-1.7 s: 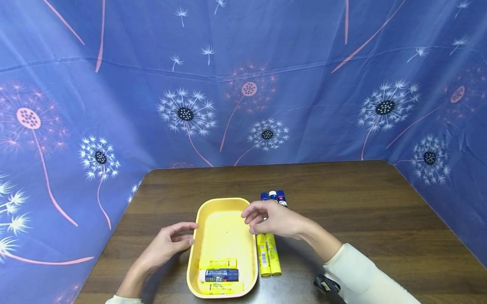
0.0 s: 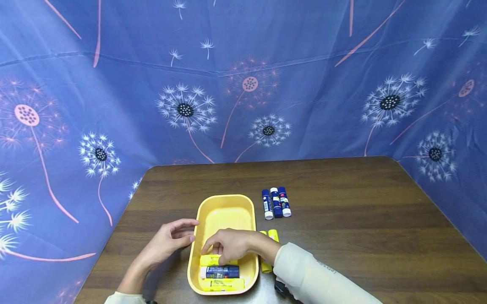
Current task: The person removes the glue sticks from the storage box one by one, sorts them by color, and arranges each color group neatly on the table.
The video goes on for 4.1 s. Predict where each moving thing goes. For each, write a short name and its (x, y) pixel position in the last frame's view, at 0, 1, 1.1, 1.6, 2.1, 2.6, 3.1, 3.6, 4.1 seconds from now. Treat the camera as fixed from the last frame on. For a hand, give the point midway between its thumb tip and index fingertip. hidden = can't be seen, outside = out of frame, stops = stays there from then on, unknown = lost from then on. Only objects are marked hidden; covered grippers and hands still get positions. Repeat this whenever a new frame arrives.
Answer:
yellow glue stick: (218, 261) (238, 231) (243, 230) (261, 227) (281, 231) (299, 238) (297, 249) stops
right hand: (214, 264) (235, 231) (239, 228) (259, 222) (281, 226) (300, 233) (300, 243) stops

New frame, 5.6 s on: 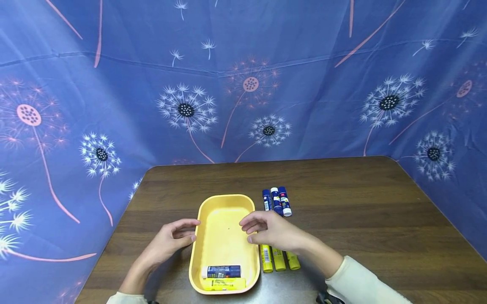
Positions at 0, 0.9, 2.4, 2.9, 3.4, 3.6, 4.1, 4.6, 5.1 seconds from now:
blue glue stick: (221, 272) (221, 272) (220, 264) (228, 229) (249, 199) (262, 194) (286, 189) (300, 196) (302, 201)
right hand: (247, 236) (218, 266) (214, 268) (222, 228) (247, 194) (260, 187) (286, 181) (302, 188) (306, 195)

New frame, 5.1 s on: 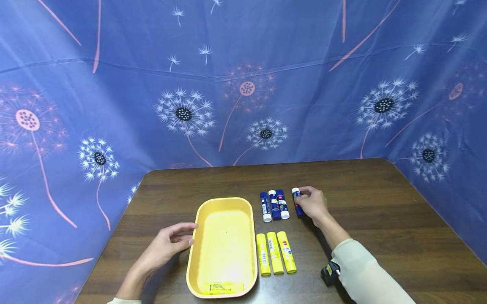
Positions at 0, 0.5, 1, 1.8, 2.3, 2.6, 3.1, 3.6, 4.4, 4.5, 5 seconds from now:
yellow glue stick: (223, 288) (223, 288) (223, 288) (223, 288) (223, 288) (223, 288) (223, 288) (223, 288) (223, 287) (221, 285) (232, 246)
right hand: (303, 197) (304, 197) (310, 189) (260, 198) (232, 231) (222, 255) (215, 272) (216, 288) (217, 289) (217, 287) (226, 244)

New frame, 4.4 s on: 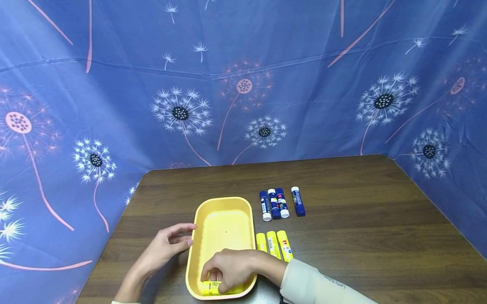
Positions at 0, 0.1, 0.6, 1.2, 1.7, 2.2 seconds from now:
yellow glue stick: (222, 288) (221, 286) (231, 246) (254, 222) (289, 223) (307, 236)
right hand: (216, 291) (216, 288) (224, 245) (252, 215) (289, 214) (309, 228)

